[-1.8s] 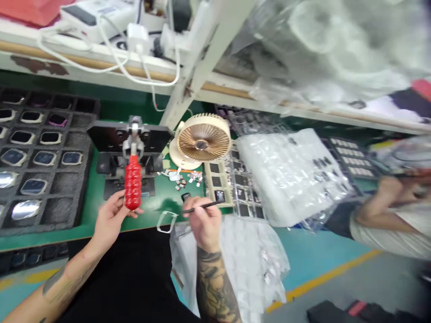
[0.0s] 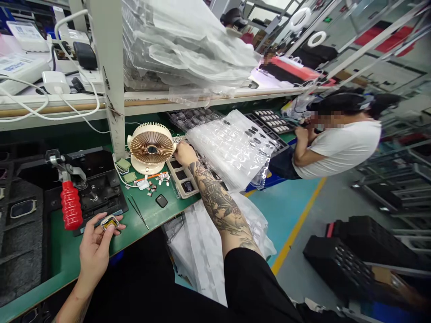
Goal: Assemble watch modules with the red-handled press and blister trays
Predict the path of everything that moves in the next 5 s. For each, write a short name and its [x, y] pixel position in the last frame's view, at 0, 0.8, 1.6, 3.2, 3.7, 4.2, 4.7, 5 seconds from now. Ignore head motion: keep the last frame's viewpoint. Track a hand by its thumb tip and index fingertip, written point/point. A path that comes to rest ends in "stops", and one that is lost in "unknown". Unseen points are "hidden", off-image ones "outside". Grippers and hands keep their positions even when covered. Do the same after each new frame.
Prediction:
silver watch module: [109, 223] [117, 224] [107, 229] [116, 226] [114, 219] [109, 221] [112, 223] [101, 227]
left hand: [112, 224]/[107, 216] [119, 226]/[119, 224] [112, 227]/[113, 232] [121, 229]/[114, 215] [117, 223]/[112, 209] [117, 226]/[114, 209] [109, 224]/[111, 211] [101, 231]/[103, 219]
right hand: [174, 152]/[174, 153] [128, 210]/[125, 209] [116, 236]/[108, 223] [189, 189]/[194, 184] [221, 210]/[221, 208] [119, 224]/[113, 216] [119, 223]/[116, 215] [107, 223]/[104, 222]

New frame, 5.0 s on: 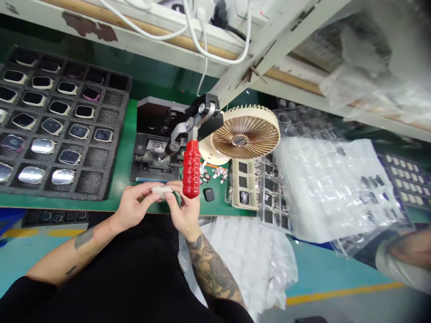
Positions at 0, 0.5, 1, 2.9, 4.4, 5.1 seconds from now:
black tweezers: [184, 190] [184, 190] [184, 190] [184, 190] [185, 197] [192, 194]
red press handle: [191, 170] [245, 162] [230, 45] [241, 172] [190, 174] [190, 174]
silver watch module: [162, 191] [144, 185] [147, 194] hidden hidden hidden
silver watch module: [103, 135] [103, 135] [103, 135] [103, 135] [157, 186] [154, 186]
silver watch module: hidden hidden [156, 163] [91, 181] stops
left hand: [160, 194]/[163, 184] [151, 195]/[143, 183] [147, 201]/[148, 189] [80, 160]/[96, 148] [162, 189]/[163, 183] [158, 189]/[158, 176]
right hand: [169, 191]/[166, 189] [209, 184]/[212, 128] [160, 173]/[151, 162] [174, 155]/[204, 149] [173, 195]/[172, 191] [183, 194]/[182, 189]

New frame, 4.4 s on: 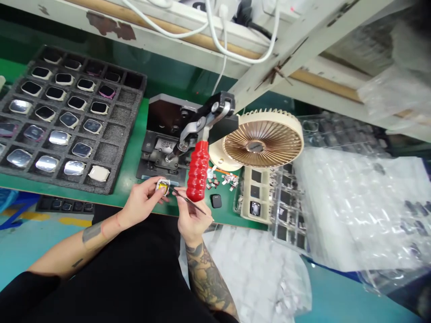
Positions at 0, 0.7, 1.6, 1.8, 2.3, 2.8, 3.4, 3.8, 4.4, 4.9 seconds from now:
black tweezers: [190, 201] [197, 199] [241, 214] [323, 246] [269, 212] [189, 190] stops
silver watch module: [162, 186] [160, 186] [194, 194] [194, 194] [166, 195] [163, 193] [162, 196] [163, 197] [159, 185] [162, 195]
left hand: [167, 190]/[168, 183] [163, 189]/[164, 176] [185, 201]/[193, 191] [194, 200]/[198, 189] [171, 197]/[168, 187] [168, 197]/[164, 188] [168, 200]/[165, 187] [166, 201]/[164, 191] [161, 187]/[159, 181] [166, 198]/[169, 194]
right hand: [178, 198]/[177, 192] [188, 197]/[187, 192] [248, 214]/[237, 212] [330, 249]/[310, 244] [279, 214]/[293, 206] [221, 204]/[225, 192] [287, 208]/[284, 200] [271, 161]/[265, 159] [263, 160]/[262, 153] [268, 160]/[266, 159]

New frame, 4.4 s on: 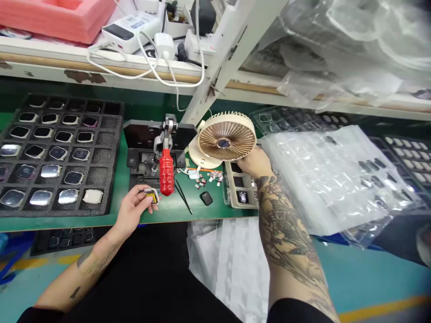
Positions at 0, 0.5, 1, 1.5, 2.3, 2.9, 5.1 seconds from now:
silver watch module: [151, 195] [155, 204] [157, 202] [159, 203] [169, 210] [165, 216] hidden
left hand: [152, 196]/[150, 192] [159, 205]/[161, 201] [159, 206]/[160, 199] [161, 208]/[162, 201] [170, 211]/[173, 209] [166, 217]/[167, 220] unknown
right hand: [237, 154]/[235, 149] [240, 154]/[239, 153] [247, 156]/[241, 150] [248, 153]/[241, 152] [183, 196]/[185, 197] [168, 208]/[162, 205] [267, 220]/[266, 217]

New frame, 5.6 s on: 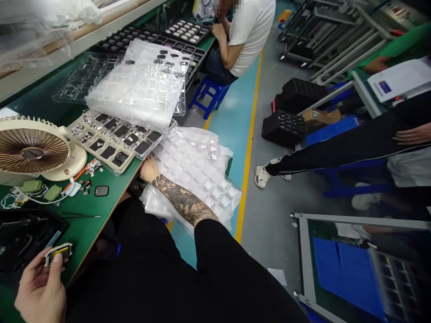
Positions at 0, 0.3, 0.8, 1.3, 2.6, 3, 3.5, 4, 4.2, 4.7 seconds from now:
silver watch module: hidden hidden hidden hidden hidden [11, 254] [32, 250] [23, 257] outside outside
silver watch module: [59, 254] [54, 257] [58, 247] [30, 266] [11, 293] [12, 300] [26, 253] [10, 256] outside outside
left hand: [65, 251]/[48, 246] [65, 254]/[46, 252] [59, 251]/[53, 241] [40, 271]/[33, 254] [16, 293]/[14, 286] [24, 300]/[6, 294] [26, 265]/[23, 251] [21, 271]/[19, 250] outside outside
right hand: [132, 168]/[134, 161] [134, 162]/[137, 158] [134, 183]/[134, 178] [40, 263]/[10, 271] unknown

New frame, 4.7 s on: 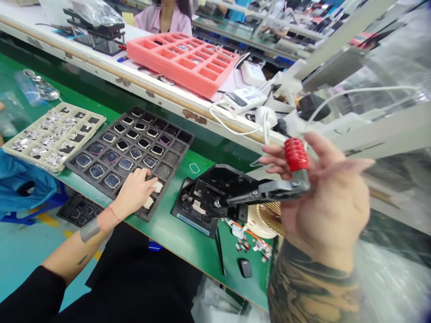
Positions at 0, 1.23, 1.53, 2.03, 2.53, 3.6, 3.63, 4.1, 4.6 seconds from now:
black tweezers: [220, 249] [234, 268] [246, 273] [233, 269] [246, 274] [338, 320] [296, 304] [225, 249] [225, 249]
red press handle: [296, 154] [268, 241] stops
silver watch module: hidden [164, 158] [194, 230] [200, 239] [199, 234] [205, 242] [204, 242] [200, 237] [205, 239]
black rounded watch cover: [244, 267] [244, 267] [244, 267] [244, 267] [244, 267] [244, 267] [244, 267] [242, 267] [244, 277]
left hand: [154, 186]/[158, 180] [170, 162]/[162, 149] [197, 235]/[197, 223] [203, 246]/[206, 233] [206, 241]/[204, 227] [206, 247]/[204, 240] [206, 247]/[204, 239] stops
right hand: [320, 177]/[341, 147] [234, 267]/[229, 254] [238, 261]/[242, 254] [216, 257]/[221, 252] [234, 267]/[236, 262] [323, 301]/[330, 293] [289, 290]/[294, 281] [255, 277]/[254, 263] [248, 276]/[254, 268]

